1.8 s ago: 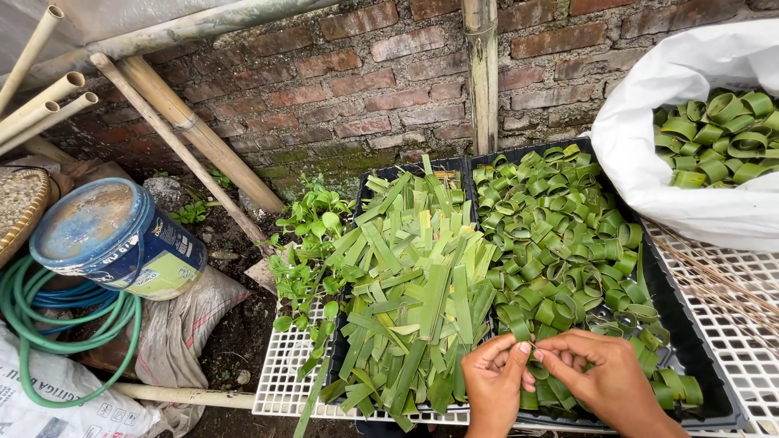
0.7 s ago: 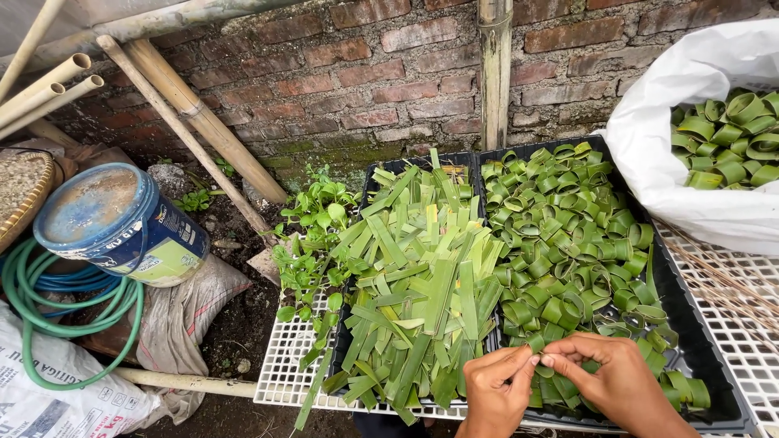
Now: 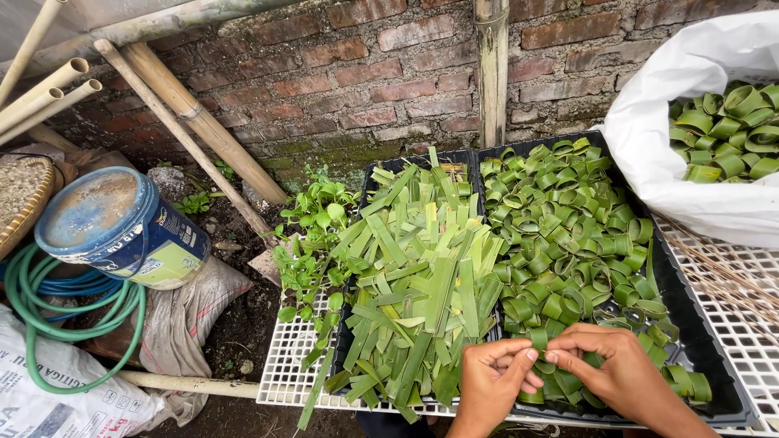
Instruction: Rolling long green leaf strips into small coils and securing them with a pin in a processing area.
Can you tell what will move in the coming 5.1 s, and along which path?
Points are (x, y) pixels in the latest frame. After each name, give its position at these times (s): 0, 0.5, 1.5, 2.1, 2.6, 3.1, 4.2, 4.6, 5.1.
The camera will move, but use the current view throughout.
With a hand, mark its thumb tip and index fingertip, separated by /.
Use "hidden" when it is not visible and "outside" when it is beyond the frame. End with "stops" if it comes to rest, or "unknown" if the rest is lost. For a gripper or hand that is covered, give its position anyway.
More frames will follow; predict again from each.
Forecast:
small green leaf coil: (538, 339) (542, 344) (545, 360) (541, 349) (538, 345) hidden hidden hidden hidden
left hand: (537, 353)/(540, 344) (539, 356)/(539, 347) (541, 369)/(545, 365) (537, 358)/(543, 350) (540, 356)/(541, 354) (528, 344)/(528, 339) (518, 346)/(517, 333) (521, 349)/(521, 333) (523, 351)/(522, 334)
right hand: (547, 361)/(537, 353) (548, 364)/(540, 358) (550, 373)/(548, 382) (551, 363)/(548, 360) (550, 361)/(547, 357) (571, 334)/(561, 346) (653, 305)/(642, 293) (753, 315)/(766, 328) (754, 315)/(762, 328)

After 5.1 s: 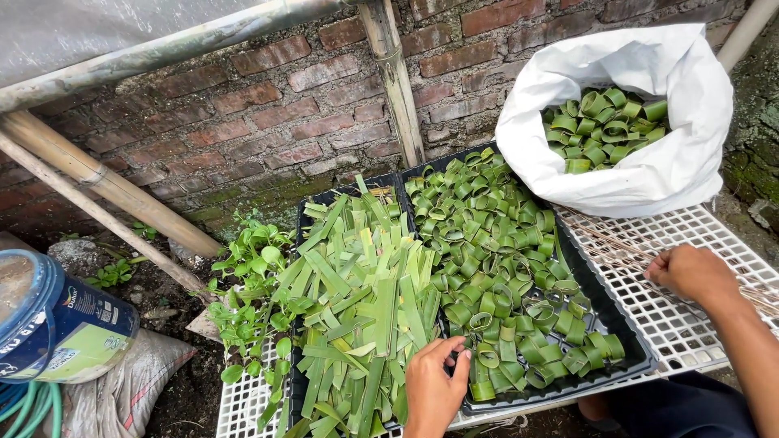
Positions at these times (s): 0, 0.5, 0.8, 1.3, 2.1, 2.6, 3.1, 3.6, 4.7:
long thin pinning stick: hidden (661, 259) (664, 263) (548, 297) (480, 332) (510, 323) (520, 333) (525, 320) (524, 309)
left hand: (467, 352)/(464, 337) (468, 354)/(468, 341) (468, 353)/(468, 341) (464, 342)/(454, 315) (383, 338)/(386, 332) (456, 347)/(454, 344) (536, 388)/(534, 397) (525, 387)/(523, 398) (489, 363)/(490, 378)
right hand: (644, 275)/(652, 285) (649, 263)/(653, 269) (671, 252)/(677, 267) (573, 310)/(568, 308) (567, 331)/(569, 339) (523, 328)/(520, 325) (524, 320)/(527, 327) (532, 313)/(530, 312) (539, 321)/(533, 311)

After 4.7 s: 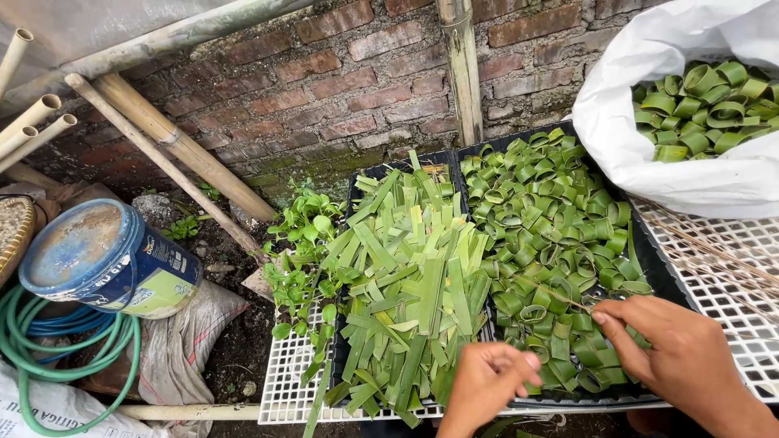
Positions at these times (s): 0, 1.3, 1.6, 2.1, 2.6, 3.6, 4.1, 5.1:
long thin pinning stick: (584, 308) (571, 357) (573, 360) (569, 354) (580, 376) (566, 375) (570, 356) (564, 371)
left hand: (537, 359)/(536, 374) (523, 365)/(531, 376) (536, 362)/(545, 365) (530, 356)/(537, 353) (546, 366)/(549, 356) (505, 347)/(505, 346) (523, 372)/(529, 378) (529, 366)/(529, 363)
right hand: (601, 322)/(595, 312) (551, 369)/(548, 366) (554, 363)/(550, 358) (573, 354)/(567, 336) (543, 379)/(553, 382) (543, 379)/(540, 369) (558, 365)/(553, 360) (560, 378)/(556, 376)

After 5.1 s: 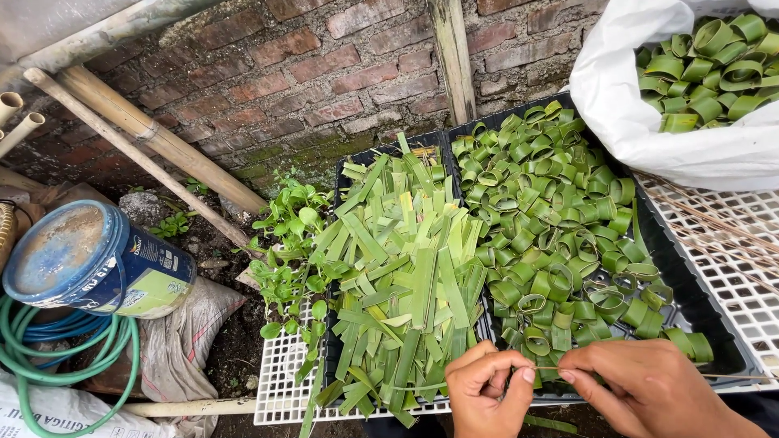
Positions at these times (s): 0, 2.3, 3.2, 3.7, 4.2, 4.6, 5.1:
long thin pinning stick: (572, 369) hidden hidden (563, 298) hidden hidden hidden
green leaf strip: (363, 238) (363, 238) (350, 227) (337, 271) (480, 311) (508, 342) (527, 364)
left hand: (533, 365)/(534, 362) (332, 299)/(327, 295) (361, 243)/(361, 254) (360, 289)/(366, 286) (485, 318)/(484, 317) (490, 334)/(491, 314) (499, 345)/(519, 344)

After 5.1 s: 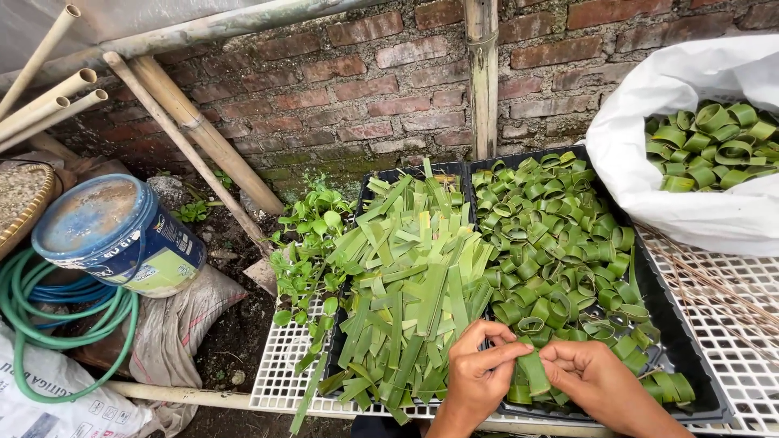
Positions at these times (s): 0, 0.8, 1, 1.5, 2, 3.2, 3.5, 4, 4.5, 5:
green leaf strip: (532, 369) (533, 348) (533, 339) (529, 333) (524, 335) (516, 334) (520, 338) (528, 342) (536, 345) (538, 360)
left hand: (511, 345)/(531, 343) (517, 347)/(514, 338) (534, 348)/(529, 348) (533, 343)/(528, 343) (534, 343)/(530, 350) (527, 345)/(531, 346) (529, 345)/(536, 350) (530, 349)/(539, 347) (536, 355)/(540, 350) (533, 364)/(535, 364)
right hand: (533, 367)/(539, 387) (541, 358)/(537, 376) (540, 359)/(532, 371) (534, 363)/(532, 361) (542, 353)/(532, 344) (551, 357)/(548, 348) (547, 359)/(550, 361) (547, 360)/(542, 352) (544, 365)/(544, 357) (544, 370)/(552, 380)

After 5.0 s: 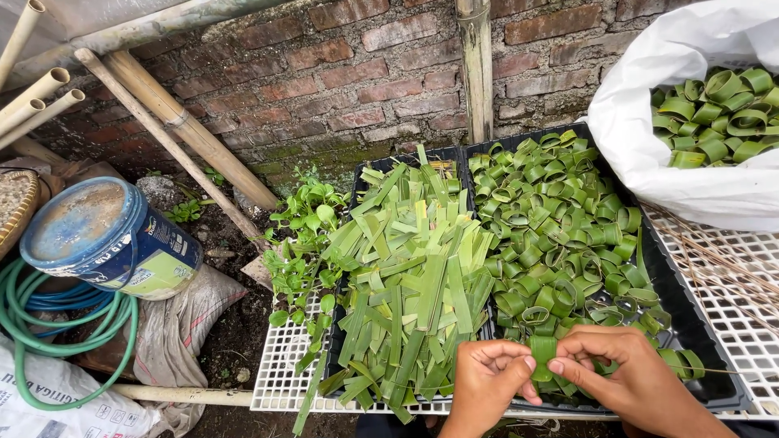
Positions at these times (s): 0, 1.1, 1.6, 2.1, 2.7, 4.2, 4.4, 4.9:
long thin pinning stick: (639, 365) (639, 355) (637, 357) (626, 351) (631, 341) (602, 350) (601, 347) (580, 334)
green leaf strip: (543, 355) (541, 342) (543, 344) (545, 349) (550, 343) (530, 334) (533, 334) (519, 330)
left hand: (538, 359)/(540, 359) (543, 358)/(544, 353) (548, 358)/(552, 358) (547, 360)/(549, 369) (553, 356)/(552, 360) (534, 345)/(536, 347) (536, 346)/(537, 348) (522, 342)/(522, 345)
right hand: (549, 367)/(558, 376) (558, 361)/(550, 356) (557, 357)/(559, 356) (560, 367)/(556, 363) (574, 365)/(567, 355) (595, 333)/(598, 328) (619, 318)/(624, 315) (595, 340)/(599, 334)

